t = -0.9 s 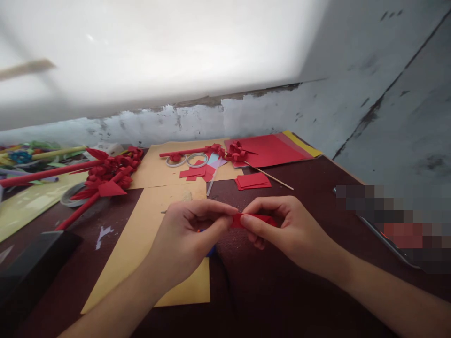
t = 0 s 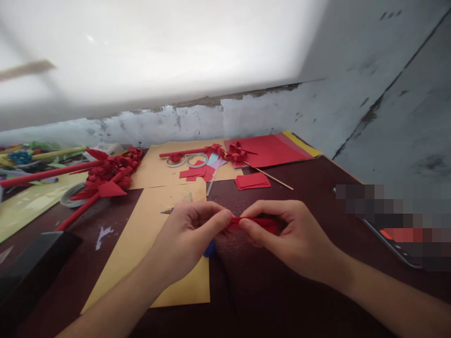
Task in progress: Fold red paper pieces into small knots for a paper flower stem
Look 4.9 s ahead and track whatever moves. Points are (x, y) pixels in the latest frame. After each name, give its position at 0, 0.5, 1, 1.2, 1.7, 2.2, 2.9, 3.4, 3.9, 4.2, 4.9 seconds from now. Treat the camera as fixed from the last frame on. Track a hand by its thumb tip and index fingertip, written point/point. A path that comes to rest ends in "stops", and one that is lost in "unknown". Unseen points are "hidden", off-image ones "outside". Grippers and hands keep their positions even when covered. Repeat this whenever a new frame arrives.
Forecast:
folded red paper strip: (249, 223) (250, 224) (249, 221) (250, 221) (251, 221) (252, 223) (248, 220) (250, 223) (239, 215) (239, 206) (237, 201)
left hand: (235, 212)/(245, 222) (239, 215)/(244, 225) (238, 220)/(236, 217) (237, 216)/(228, 210) (237, 213)/(227, 212) (240, 213)/(238, 218) (230, 212)/(237, 216) (225, 217)/(239, 223) (229, 209)/(233, 211) (228, 209)/(229, 204) (227, 207)/(226, 205)
right hand: (239, 223)/(237, 229) (239, 224)/(236, 231) (240, 224)/(238, 228) (239, 221)/(237, 226) (242, 220)/(241, 225) (244, 224)/(239, 226) (240, 224)/(238, 225) (239, 228)/(230, 225) (239, 212)/(234, 210) (254, 202)/(251, 198) (251, 200)/(249, 196)

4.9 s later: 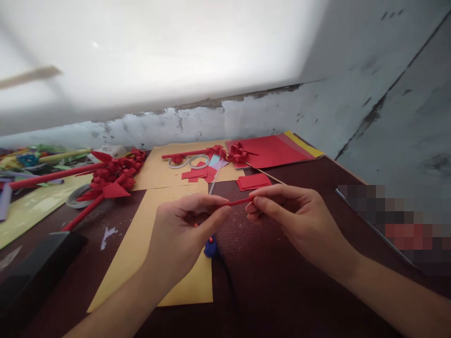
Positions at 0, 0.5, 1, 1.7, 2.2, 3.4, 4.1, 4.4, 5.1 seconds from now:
folded red paper strip: (240, 202) (241, 202) (242, 210) (243, 213) (239, 204) (235, 207) (213, 187) (206, 182) (254, 213)
left hand: (230, 208)/(228, 206) (229, 206)/(233, 209) (235, 213)/(238, 212) (237, 218)/(239, 216) (230, 213)/(232, 209) (226, 211)/(234, 208) (198, 190)/(202, 186) (191, 185)/(196, 180) (244, 208)/(247, 208)
right hand: (253, 200)/(251, 197) (252, 200)/(251, 198) (243, 212)/(245, 207) (244, 219)/(240, 206) (249, 206)/(249, 200) (242, 207)/(241, 199) (257, 174)/(257, 170) (249, 178)/(248, 172) (251, 179)/(253, 177)

